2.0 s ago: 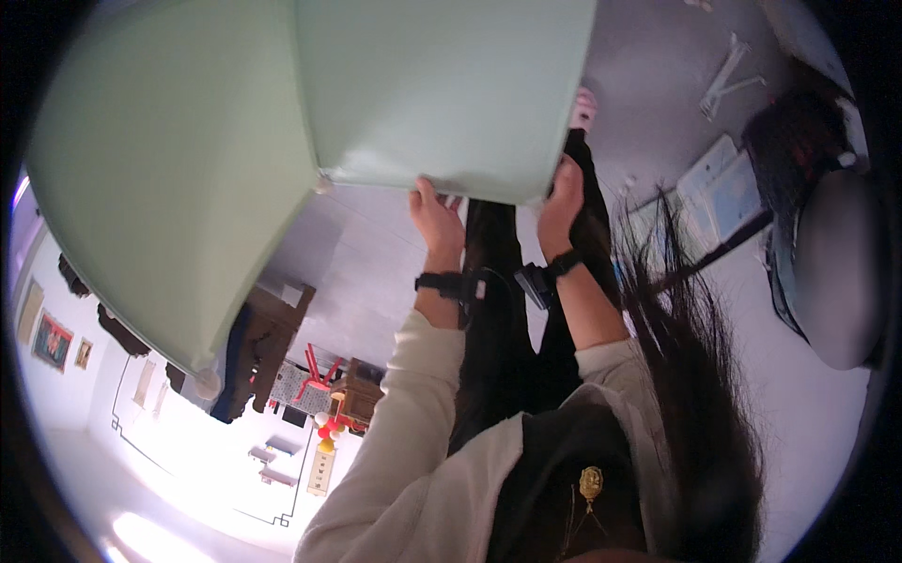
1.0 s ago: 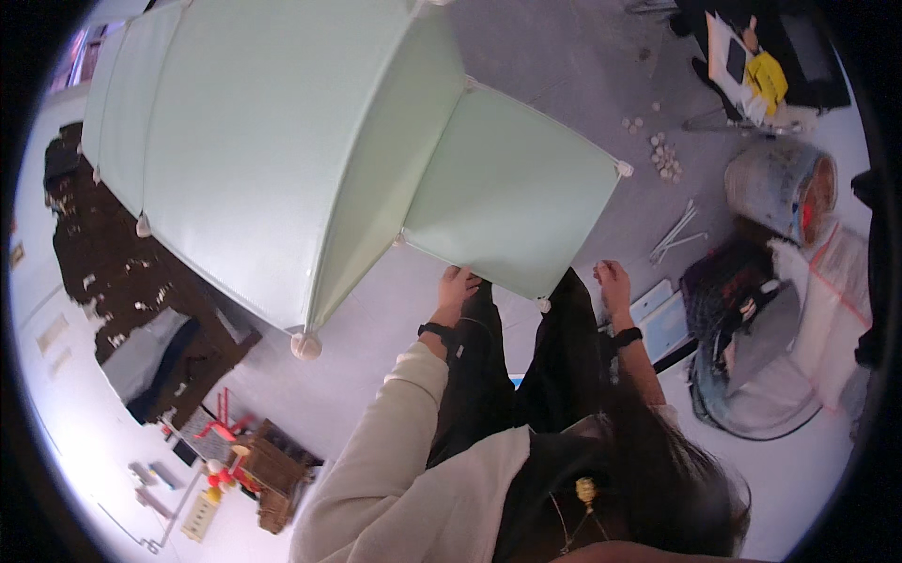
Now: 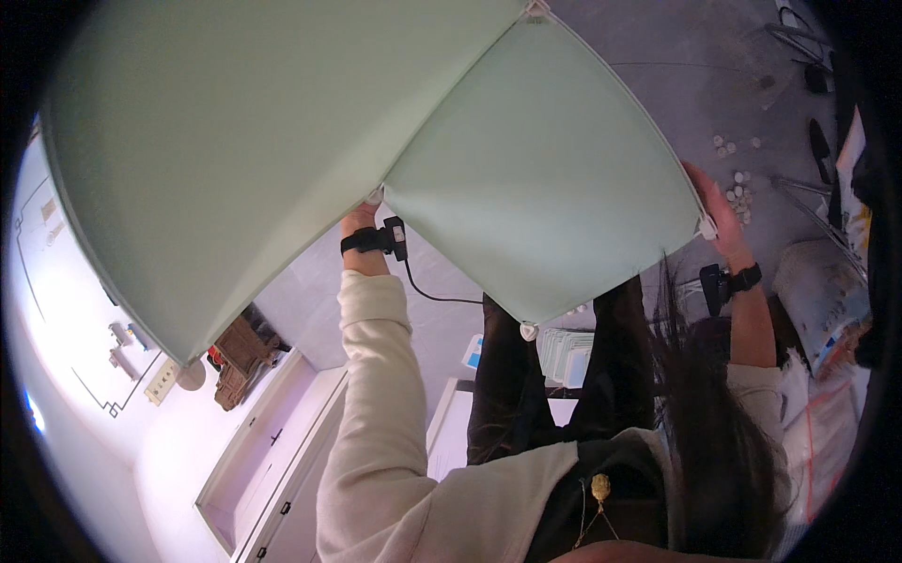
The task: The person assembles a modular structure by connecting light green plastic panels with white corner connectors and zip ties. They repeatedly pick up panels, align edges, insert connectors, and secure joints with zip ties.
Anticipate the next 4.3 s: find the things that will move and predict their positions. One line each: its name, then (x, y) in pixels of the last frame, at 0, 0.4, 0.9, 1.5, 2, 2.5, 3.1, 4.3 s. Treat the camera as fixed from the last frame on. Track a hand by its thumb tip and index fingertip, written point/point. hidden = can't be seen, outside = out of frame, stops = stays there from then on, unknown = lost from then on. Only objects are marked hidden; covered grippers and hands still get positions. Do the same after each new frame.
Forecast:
light green modular cube structure: (338, 127) (354, 118) (378, 119) (399, 121) (353, 97) (326, 90) (475, 119) (471, 113)
left hand: (342, 172)/(357, 164) (341, 177)/(356, 171) (337, 190)/(352, 185) (340, 184)/(356, 179) (338, 169)/(355, 165) (492, 275)/(486, 264) outside outside
right hand: (716, 184)/(682, 165) (710, 173)/(679, 164) (705, 179)/(676, 170) (704, 177)/(672, 171) (703, 176)/(676, 174) (572, 301)/(555, 295) (555, 305)/(556, 281) (560, 301)/(568, 288)

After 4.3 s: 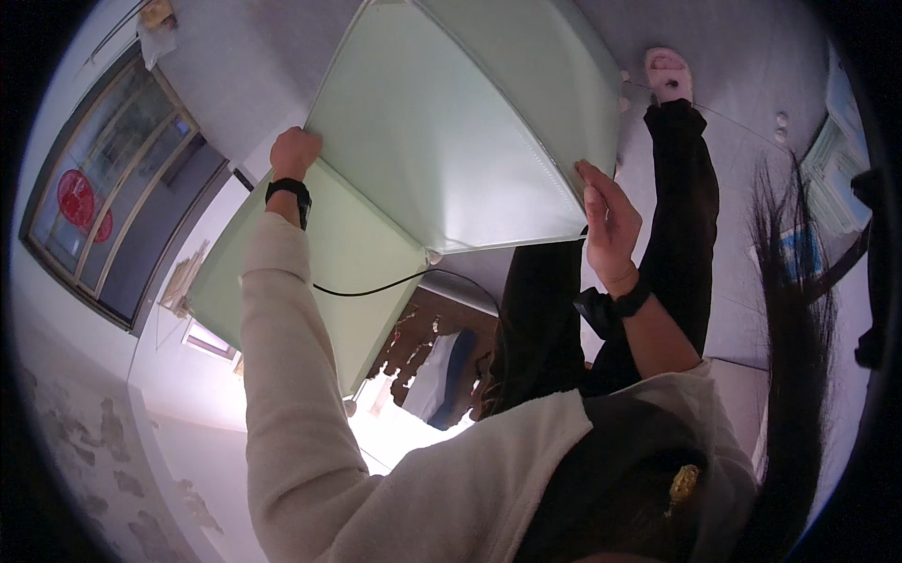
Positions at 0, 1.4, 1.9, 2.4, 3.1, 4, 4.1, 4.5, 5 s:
light green modular cube structure: (409, 169) (417, 176) (416, 192) (401, 221) (456, 191) (438, 163) (433, 160) (416, 167) (405, 149)
left hand: (310, 139)/(302, 138) (308, 141)/(296, 140) (359, 197)/(373, 187) (475, 268)/(473, 251) (419, 265)/(419, 243) (418, 248)/(414, 230) (417, 248)/(412, 230) (418, 244)/(415, 228) (416, 253)/(409, 236)
right hand: (591, 193)/(585, 171) (632, 206)/(594, 177) (606, 201)/(582, 172) (620, 190)/(612, 150) (611, 205)/(597, 168) (570, 182)/(565, 155) (570, 180)/(566, 163) (578, 170)/(571, 139) (584, 145)/(563, 120)

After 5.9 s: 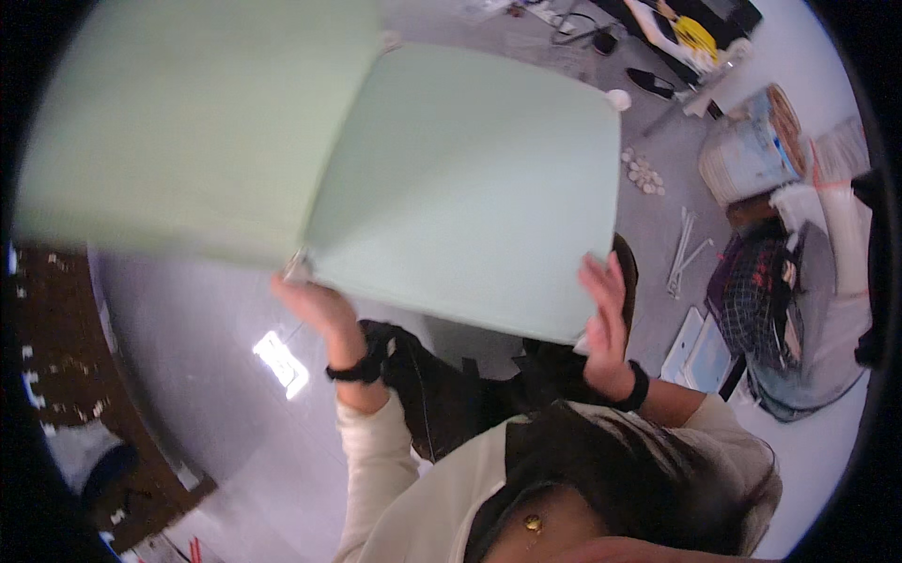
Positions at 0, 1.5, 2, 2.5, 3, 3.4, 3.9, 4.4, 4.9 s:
light green modular cube structure: (352, 155) (284, 149) stops
light green square panel: hidden (659, 421) (659, 421) (659, 421) (659, 421) (662, 414) (689, 409) (706, 465) (661, 409)
bunch of light green panels: hidden (655, 424) (655, 424) (655, 424) (655, 424) (662, 416) (689, 411) (717, 466) (665, 413)
left hand: (277, 270)/(285, 253) (529, 427)/(516, 427) (722, 362)/(703, 375) (648, 395)/(629, 403) (559, 416)/(535, 421) (436, 439)/(423, 443) (469, 432)/(460, 434) (566, 453)/(546, 457) (546, 438)/(527, 437)
right hand: (590, 320)/(584, 277) (657, 497)/(643, 507) (738, 421)/(725, 424) (640, 512)/(631, 516) (643, 445)/(638, 443) (658, 413)/(649, 410) (681, 404)/(681, 407) (710, 499)/(704, 499) (648, 453)/(644, 452)

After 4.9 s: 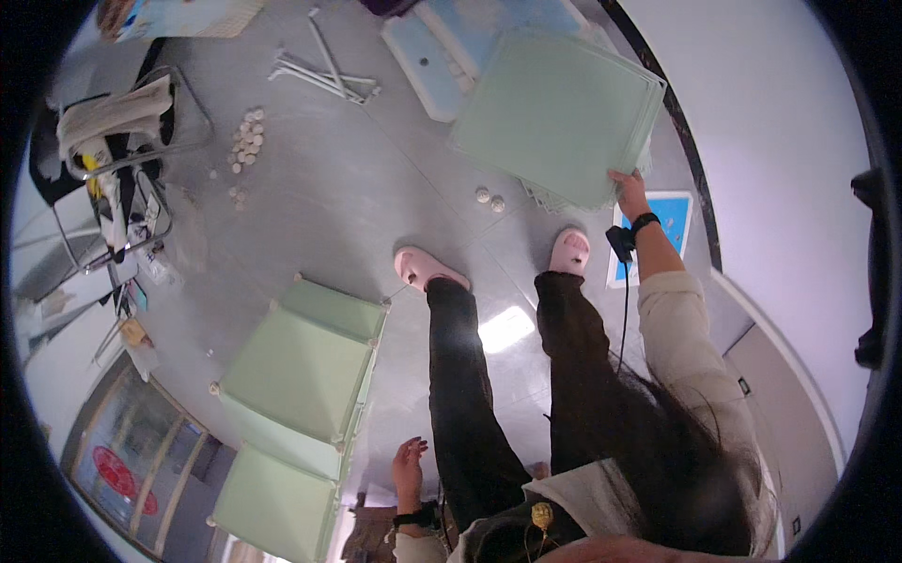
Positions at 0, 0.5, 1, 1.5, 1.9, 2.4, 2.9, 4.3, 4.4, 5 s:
light green square panel: (560, 117) (546, 122) (537, 112) (530, 93) (521, 103) (173, 385) (186, 420) (175, 387) (174, 388) (165, 390)
bunch of light green panels: (564, 121) (548, 126) (534, 119) (491, 235) stops
left hand: (415, 444)/(420, 440) (431, 441)/(433, 438) (433, 435)/(437, 432) (438, 440)/(444, 436) (395, 445)/(403, 433) (234, 469)/(235, 448) (217, 503)/(221, 492) (160, 465)/(166, 456) (164, 467)/(171, 458) (230, 423)/(243, 401)
right hand: (608, 172)/(612, 162) (573, 187)/(578, 191) (562, 173)/(573, 181) (591, 156)/(591, 150) (637, 175)/(636, 148) (173, 323)/(174, 320) (111, 194)/(117, 190) (126, 289)/(140, 280) (131, 298)/(143, 291) (105, 385)/(111, 375)

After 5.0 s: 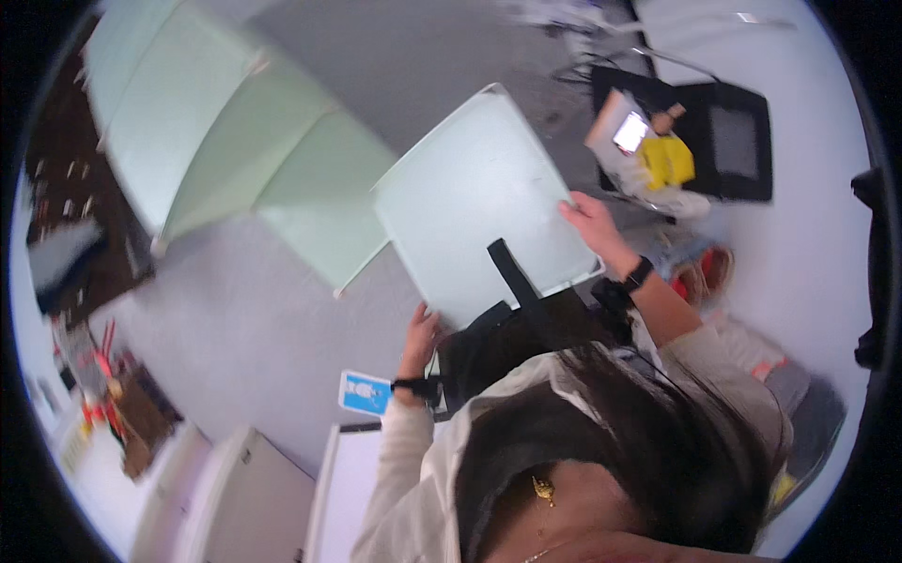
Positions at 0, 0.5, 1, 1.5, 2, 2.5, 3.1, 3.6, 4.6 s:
light green square panel: (482, 208) (439, 169) (419, 119) (413, 118) (412, 111) (415, 114) (415, 111) stops
left hand: (437, 314)/(434, 300) (415, 258)/(417, 250) (444, 199)/(449, 195) (447, 194)/(451, 190) (444, 189)/(448, 185) (445, 187)/(446, 182) (450, 188)/(449, 184) stops
right hand: (560, 207)/(555, 205) (513, 172)/(510, 169) (444, 138)/(450, 128) (429, 132)/(438, 124) (434, 125)/(439, 113) (429, 122)/(435, 112) (430, 119)/(439, 112) (414, 132)/(424, 123) (371, 90)/(386, 83)

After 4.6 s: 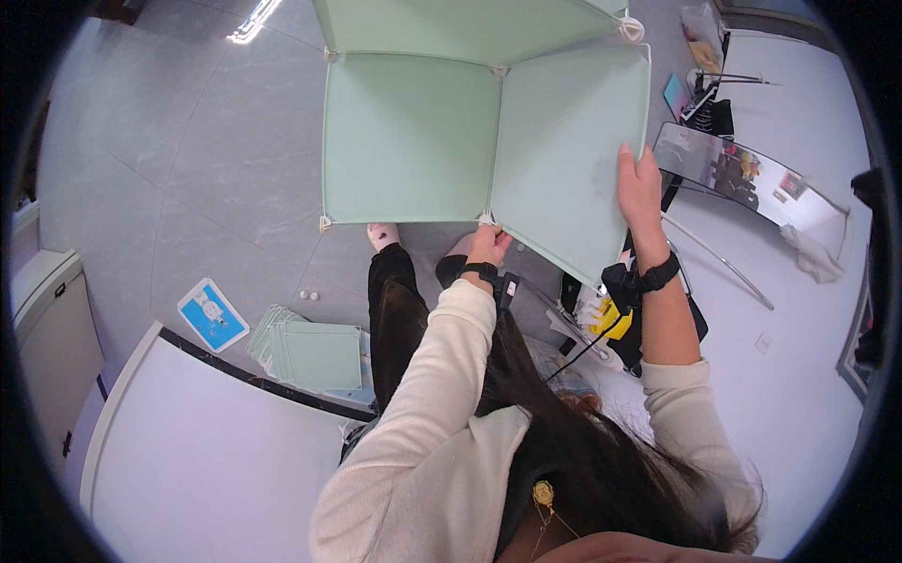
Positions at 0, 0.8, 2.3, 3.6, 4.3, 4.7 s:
light green square panel: (571, 155) (560, 158) (567, 156) (582, 162) (597, 182) (582, 188)
left hand: (496, 224)/(497, 219) (487, 224)/(490, 221) (493, 228)/(494, 222) (588, 58)/(607, 40) (606, 20)/(600, 11) (610, 16)/(605, 11)
right hand: (626, 147)/(625, 149) (608, 143)/(609, 143) (567, 246)/(569, 243) (583, 78)/(599, 47) (592, 80)/(607, 56) (588, 87)/(599, 58)

